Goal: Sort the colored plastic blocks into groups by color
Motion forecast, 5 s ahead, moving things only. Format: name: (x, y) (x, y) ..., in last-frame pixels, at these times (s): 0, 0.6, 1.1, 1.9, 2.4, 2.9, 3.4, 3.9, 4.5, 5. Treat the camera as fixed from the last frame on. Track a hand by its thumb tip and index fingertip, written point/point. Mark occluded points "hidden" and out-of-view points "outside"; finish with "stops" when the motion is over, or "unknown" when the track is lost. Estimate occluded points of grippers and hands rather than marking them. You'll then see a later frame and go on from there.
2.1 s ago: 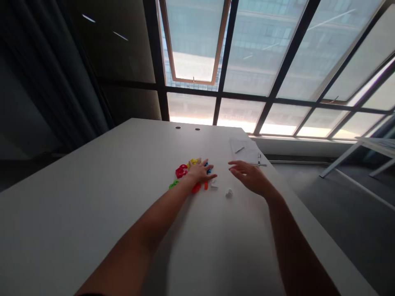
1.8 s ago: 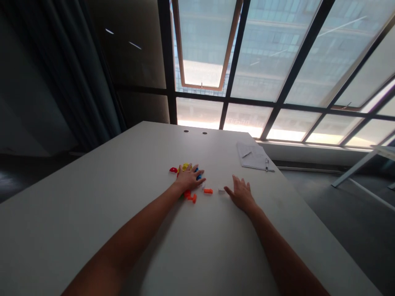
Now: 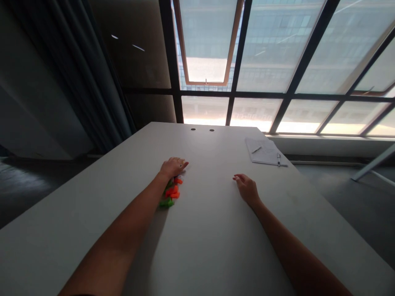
pile of mixed colored blocks: (172, 192) (175, 178) (170, 182) (170, 182) (170, 182) (170, 182) (170, 182) (175, 183) (188, 199) (218, 224)
red block: (163, 166) (163, 166) (163, 166) (163, 166) (163, 166) (163, 166) (163, 166) (171, 171) (181, 177) (216, 193)
left hand: (188, 162)/(186, 161) (184, 186)/(186, 176) (213, 203)/(216, 192) (215, 214)/(213, 191) unknown
right hand: (237, 176)/(234, 176) (235, 177)/(232, 177) (234, 180)/(231, 178) (223, 216)/(225, 189) (222, 217)/(225, 191) unknown

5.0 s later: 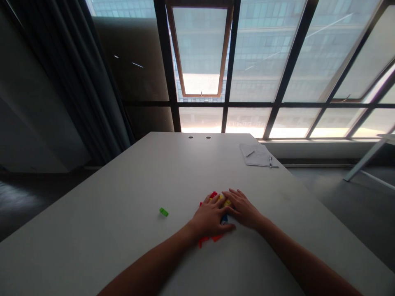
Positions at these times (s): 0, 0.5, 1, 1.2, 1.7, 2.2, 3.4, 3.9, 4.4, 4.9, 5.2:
small white block: hidden hidden hidden hidden (237, 205) hidden (242, 175) (240, 176) hidden hidden hidden
yellow square block: hidden hidden (227, 204) (227, 204) (227, 204) (227, 204) (226, 207) (229, 204) (229, 204) (227, 197) (224, 184)
left hand: (237, 230)/(235, 209) (213, 203)/(216, 193) (186, 204)/(180, 200) (201, 208)/(194, 205) (189, 190)/(185, 195) stops
right hand: (223, 208)/(221, 193) (227, 200)/(223, 192) (227, 199)/(223, 194) (230, 197)/(225, 195) (239, 208)/(235, 206) (240, 195)/(236, 187) (232, 205)/(228, 207) (239, 180)/(240, 172) (239, 195)/(235, 195) (236, 200)/(228, 201) (234, 195)/(225, 186)

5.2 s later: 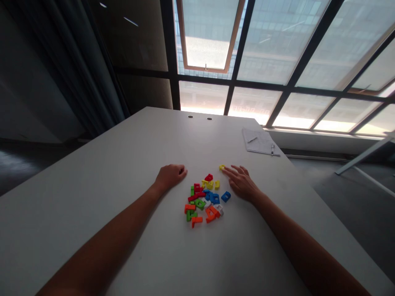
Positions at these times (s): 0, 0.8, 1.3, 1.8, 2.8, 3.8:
yellow square block: (222, 168) (220, 151) stops
yellow block: (217, 184) (217, 184) (222, 176) (213, 150) stops
right hand: (231, 179)/(222, 170) (223, 188)/(217, 185) (226, 177)/(223, 176) (222, 175)/(220, 169) (213, 172)/(208, 174) (211, 171)/(210, 172)

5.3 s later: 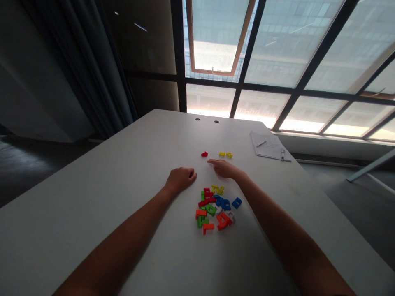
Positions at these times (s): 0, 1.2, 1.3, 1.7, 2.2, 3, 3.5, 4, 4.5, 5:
yellow block: (221, 190) (221, 190) (227, 165) (226, 160) (225, 157) stops
yellow T-shaped block: (215, 188) (215, 188) (215, 188) (215, 188) (215, 188) (221, 178) (230, 161) (230, 161) (229, 158) (228, 158)
right hand: (215, 168)/(205, 162) (232, 164)/(231, 166) (230, 167)/(229, 166) (226, 167)/(225, 164) (224, 165)/(223, 157) (221, 183)/(217, 179) (230, 163)/(230, 162) (233, 165)/(231, 162) (230, 166)/(227, 158) (216, 185)/(210, 186)

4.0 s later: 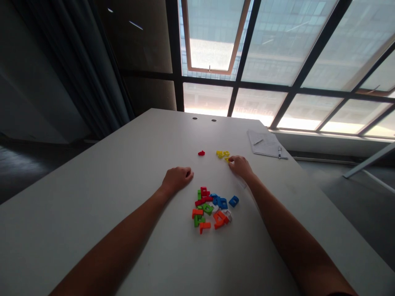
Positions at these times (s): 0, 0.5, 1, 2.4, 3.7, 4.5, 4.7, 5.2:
red square block: (204, 191) (204, 191) (204, 191) (209, 164) (204, 153) stops
red T-shaped block: (208, 198) (208, 198) (208, 198) (208, 198) (208, 198) (212, 167) (211, 167) (202, 159)
right hand: (231, 163)/(228, 161) (228, 164)/(225, 156) (213, 183)/(207, 185) (211, 173)/(207, 165) (210, 192)/(205, 190) (213, 169)/(212, 168) (212, 172)/(209, 168) (205, 169)/(200, 161)

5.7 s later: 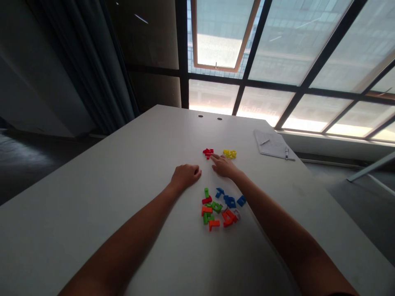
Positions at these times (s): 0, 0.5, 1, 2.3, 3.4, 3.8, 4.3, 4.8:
blue T-shaped block: (220, 192) (219, 192) (230, 176) (250, 156) stops
blue square block: (241, 201) (241, 201) (241, 201) (241, 201) (232, 173) (252, 164) (254, 161) (252, 159)
right hand: (213, 166)/(209, 156) (222, 190)/(218, 189) (233, 174)/(231, 175) (249, 161)/(250, 154) (236, 179)/(230, 177) (248, 166)/(249, 166) (257, 164)/(253, 161) (254, 163)/(251, 156)

